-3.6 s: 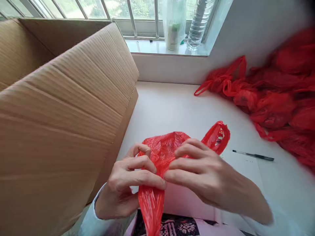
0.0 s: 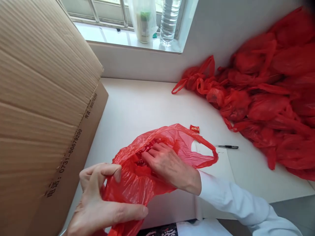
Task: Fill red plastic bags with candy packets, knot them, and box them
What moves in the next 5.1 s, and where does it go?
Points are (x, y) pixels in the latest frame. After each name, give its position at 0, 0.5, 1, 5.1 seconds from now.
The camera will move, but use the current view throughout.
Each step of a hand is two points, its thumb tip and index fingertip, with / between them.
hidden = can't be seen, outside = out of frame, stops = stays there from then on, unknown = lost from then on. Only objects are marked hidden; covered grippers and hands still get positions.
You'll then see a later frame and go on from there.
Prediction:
dark red candy packet with round white print: hidden (204, 121) (196, 120) (196, 120)
right hand: (148, 162)/(148, 163) (205, 123)/(204, 117) (171, 173)/(169, 174) (207, 154)/(205, 145)

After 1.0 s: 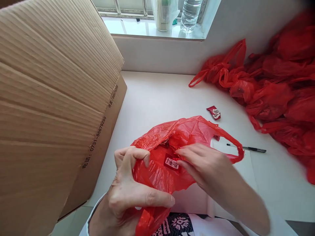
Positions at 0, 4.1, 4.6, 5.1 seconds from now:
red plastic bag with candy: (167, 154) (170, 159) (193, 203) (156, 214)
right hand: (184, 164)/(182, 164) (226, 150)/(224, 140) unknown

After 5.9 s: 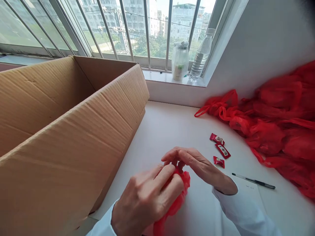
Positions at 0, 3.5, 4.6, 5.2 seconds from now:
red plastic bag with candy: (214, 106) (196, 109) (174, 163) (172, 166)
right hand: (178, 157)/(162, 160) (200, 103)/(199, 103) (208, 149)/(202, 146) (202, 161)/(203, 166)

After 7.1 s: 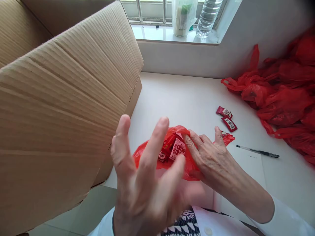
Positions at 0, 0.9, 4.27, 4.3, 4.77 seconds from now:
red plastic bag with candy: (170, 149) (178, 152) (172, 170) (171, 169) (164, 177)
left hand: (184, 164)/(180, 148) (152, 164)/(155, 161) (174, 156)/(187, 157) (174, 156)/(187, 157) (155, 134)/(170, 141)
right hand: (199, 155)/(184, 134) (196, 155)/(176, 149) (204, 157)/(179, 151) (202, 147)/(178, 136) (204, 141)/(206, 142)

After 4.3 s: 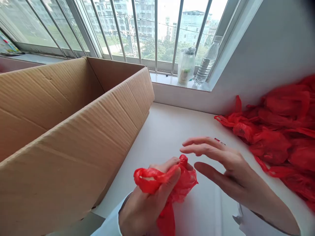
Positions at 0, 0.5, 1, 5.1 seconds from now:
red plastic bag with candy: (175, 186) (170, 189) (161, 183) hidden
red plastic bag with candy: (242, 128) (242, 128) (242, 128) (235, 117)
left hand: (178, 174)/(187, 178) (165, 155)/(175, 162) (171, 179)/(173, 191) unknown
right hand: (197, 168)/(181, 158) (199, 165)/(200, 165) (181, 173)/(166, 159) (233, 115)/(238, 112)

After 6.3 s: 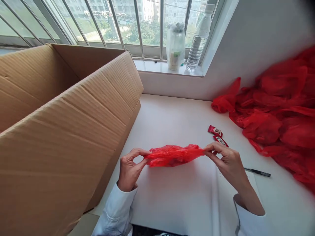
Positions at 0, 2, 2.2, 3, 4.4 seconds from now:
red plastic bag with candy: (173, 155) (171, 175) (170, 175) (166, 176) (170, 172)
large red snack packet: hidden hidden hidden (183, 171) (188, 177)
right hand: (206, 151)/(206, 155) (185, 174)/(176, 159) unknown

